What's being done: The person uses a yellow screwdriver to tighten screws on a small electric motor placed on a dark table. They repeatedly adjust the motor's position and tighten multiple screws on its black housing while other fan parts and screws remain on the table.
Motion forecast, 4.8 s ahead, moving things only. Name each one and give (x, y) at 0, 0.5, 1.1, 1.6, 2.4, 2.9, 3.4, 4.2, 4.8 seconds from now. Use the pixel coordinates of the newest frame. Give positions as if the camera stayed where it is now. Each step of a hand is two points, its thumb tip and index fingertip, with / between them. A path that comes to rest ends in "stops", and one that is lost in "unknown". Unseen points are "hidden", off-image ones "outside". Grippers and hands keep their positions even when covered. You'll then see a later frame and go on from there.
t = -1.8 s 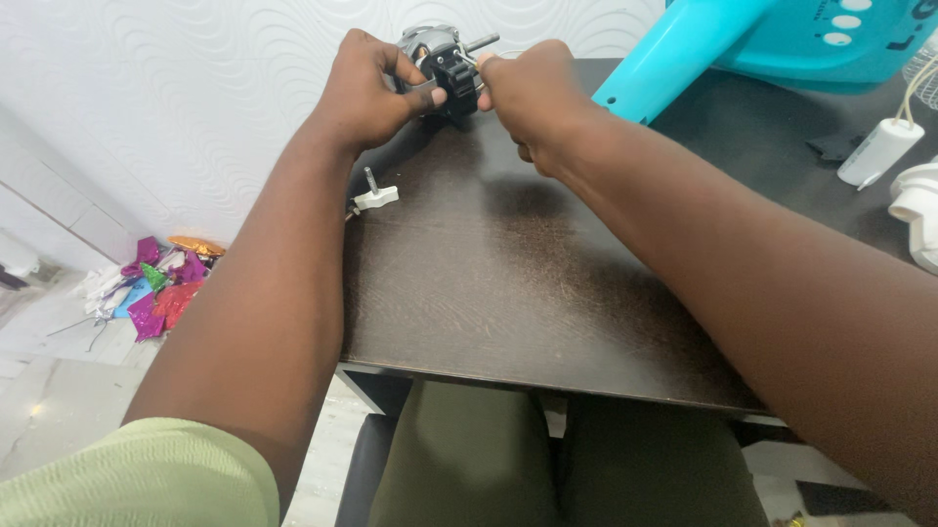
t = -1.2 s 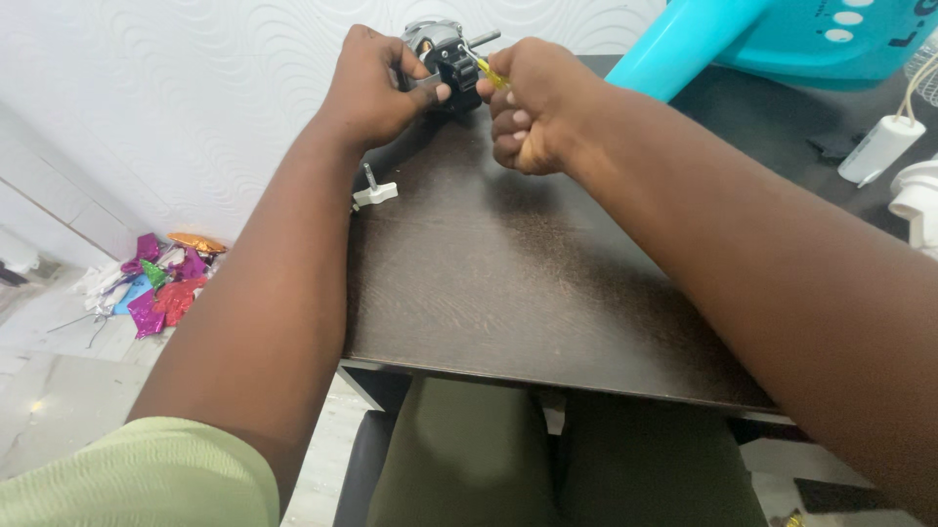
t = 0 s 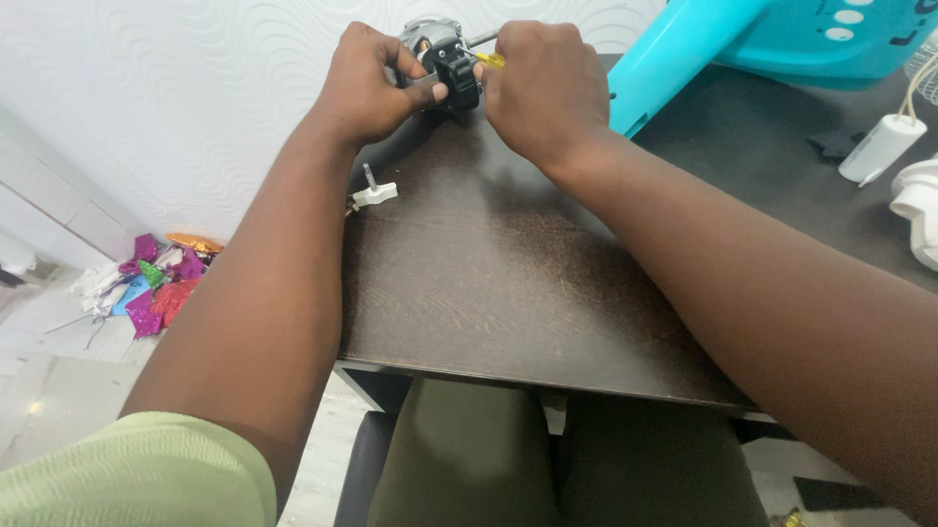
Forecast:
small grey electric motor with black housing: (441, 62) (439, 67) (448, 64) (447, 67) (446, 66) (447, 68) (445, 41) (462, 57) (466, 64)
yellow screwdriver: (491, 60) (479, 58) (474, 85) (475, 81) (479, 71) (488, 55) (517, 46) (528, 58) (525, 59)
left hand: (441, 94)/(414, 86) (439, 102)/(414, 86) (445, 99)/(420, 82) (451, 102)/(424, 81) (454, 100)/(430, 74) (452, 84)/(425, 55) (403, 3)/outside (448, 62)/(424, 77) (452, 83)/(432, 98)
right hand: (479, 64)/(503, 61) (462, 63)/(498, 61) (454, 101)/(496, 67) (457, 96)/(488, 75) (470, 86)/(489, 68) (478, 71)/(487, 64) (493, 64)/(480, 78) (511, 71)/(496, 85) (512, 76)/(492, 90)

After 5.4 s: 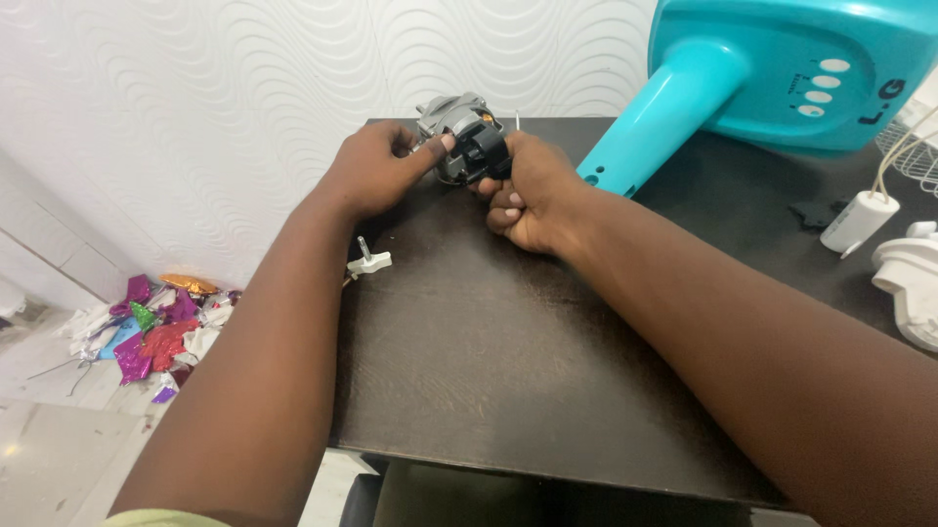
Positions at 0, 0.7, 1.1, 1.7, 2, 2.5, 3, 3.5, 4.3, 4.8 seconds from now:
yellow screwdriver: (517, 124) (531, 125) (518, 123) (511, 124) (505, 123) (445, 161) (446, 163) (448, 162) (446, 156) (440, 152)
small silver screw: hidden hidden hidden hidden hidden hidden hidden hidden (297, 246) (362, 168)
left hand: (449, 144)/(416, 166) (450, 147)/(413, 167) (402, 131)/(405, 166) (299, 177)/(302, 196) (292, 203)/(295, 218) (283, 234)/(296, 233) (288, 271)/(297, 259) (295, 272)/(298, 267) (298, 250)/(294, 252) (353, 178)/(354, 166)
right hand: (505, 149)/(486, 159) (514, 127)/(496, 151) (498, 130)/(500, 157) (489, 131)/(511, 142) (479, 137)/(506, 142) (428, 178)/(453, 183) (429, 179)/(453, 187) (431, 177)/(453, 193) (430, 172)/(453, 190) (425, 166)/(446, 179)

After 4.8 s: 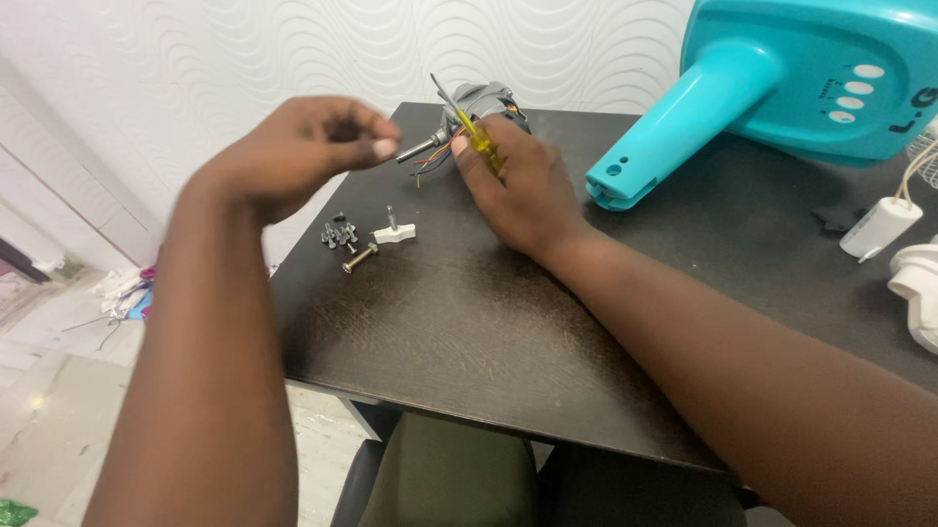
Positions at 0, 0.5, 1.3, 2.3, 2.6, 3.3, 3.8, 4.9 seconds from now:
yellow screwdriver: (473, 133) (480, 145) (526, 108) (511, 118) (520, 112) (527, 93) (527, 94) (528, 135)
small silver screw: (397, 145) (480, 120) hidden hidden hidden hidden hidden (486, 120)
left hand: (389, 153)/(389, 143) (465, 124)/(474, 111) (483, 140)/(477, 80) (496, 138)/(488, 93) (494, 136)/(489, 92) (499, 140)/(486, 90) (491, 134)/(483, 94) (480, 127)/(467, 87)
right hand: (458, 146)/(476, 161) (467, 144)/(479, 116) (517, 119)/(532, 106) (491, 129)/(511, 116) (493, 128)/(517, 125) (522, 105)/(516, 122) (522, 106)/(518, 122) (518, 130)/(533, 136)

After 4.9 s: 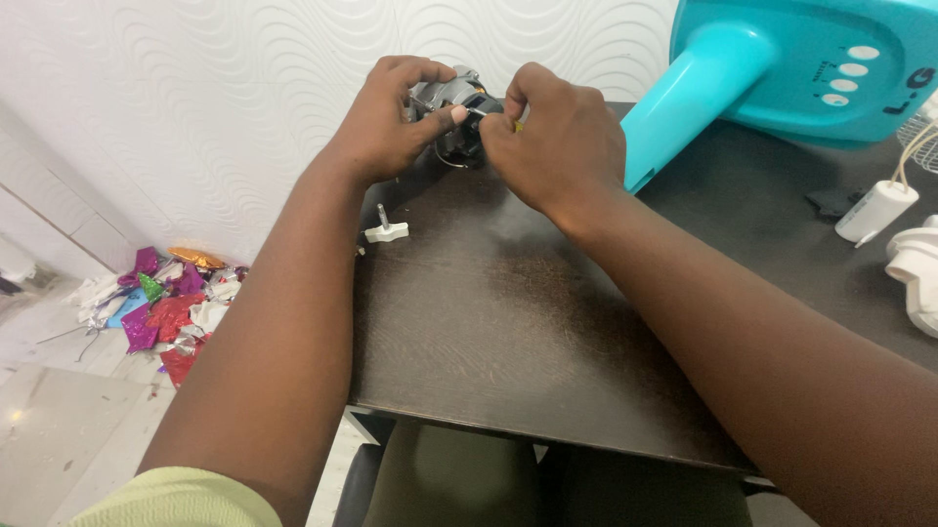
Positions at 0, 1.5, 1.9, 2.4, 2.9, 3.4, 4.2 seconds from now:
yellow screwdriver: (511, 124) (498, 132) (480, 120) (479, 118) (472, 120) (496, 130) (482, 117)
left hand: (462, 118)/(446, 76) (458, 123)/(447, 76) (460, 122)/(447, 77) (459, 123)/(446, 78) (457, 128)/(444, 77) (459, 152)/(447, 75) (458, 146)/(444, 73)
right hand: (501, 120)/(517, 125) (499, 149)/(517, 125) (491, 128)/(513, 136) (492, 131)/(516, 139) (485, 127)/(517, 130) (498, 149)/(515, 118) (493, 116)/(514, 115)

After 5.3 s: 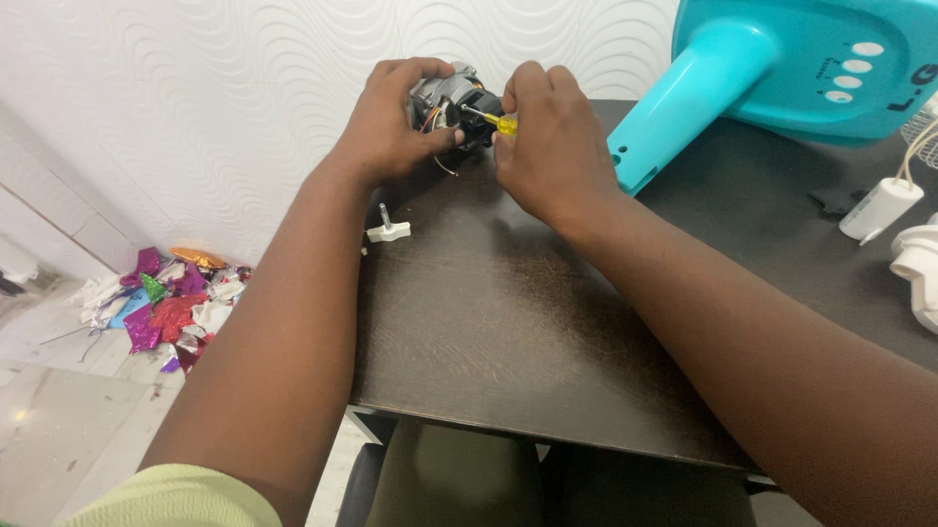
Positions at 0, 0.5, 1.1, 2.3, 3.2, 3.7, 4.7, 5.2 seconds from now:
left hand: (456, 143)/(443, 70) (456, 142)/(443, 68) (455, 143)/(442, 69) (454, 142)/(441, 68) (454, 143)/(441, 70) (455, 142)/(442, 69) (457, 143)/(443, 68) (460, 140)/(405, 81)
right hand: (495, 134)/(513, 100) (493, 133)/(513, 98) (494, 136)/(519, 113) (488, 124)/(515, 125) (492, 131)/(513, 110) stops

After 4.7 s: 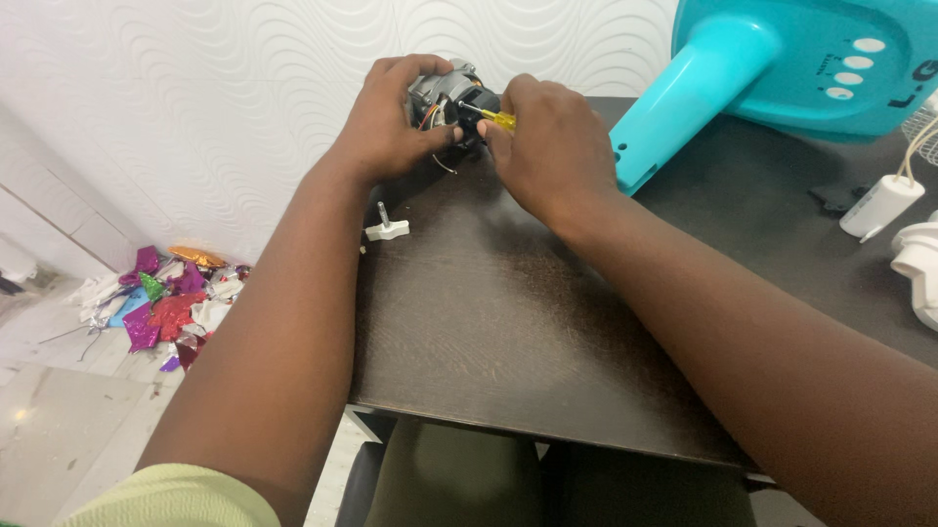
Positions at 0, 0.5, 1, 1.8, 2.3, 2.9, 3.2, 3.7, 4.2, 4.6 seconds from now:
left hand: (455, 141)/(441, 66) (458, 139)/(403, 80) (467, 141)/(402, 103) (466, 144)/(411, 107) (467, 141)/(414, 109) (466, 140)/(410, 112) (468, 141)/(411, 112) (468, 140)/(412, 113) (467, 142)/(416, 114) (467, 143)/(418, 121)
right hand: (485, 127)/(515, 119) (489, 128)/(511, 115) (492, 130)/(510, 119) (492, 115)/(504, 126) (487, 113)/(501, 125) (490, 123)/(505, 118) (492, 122)/(508, 118) (497, 124)/(500, 103) (487, 114)/(495, 110) (490, 113)/(501, 113)

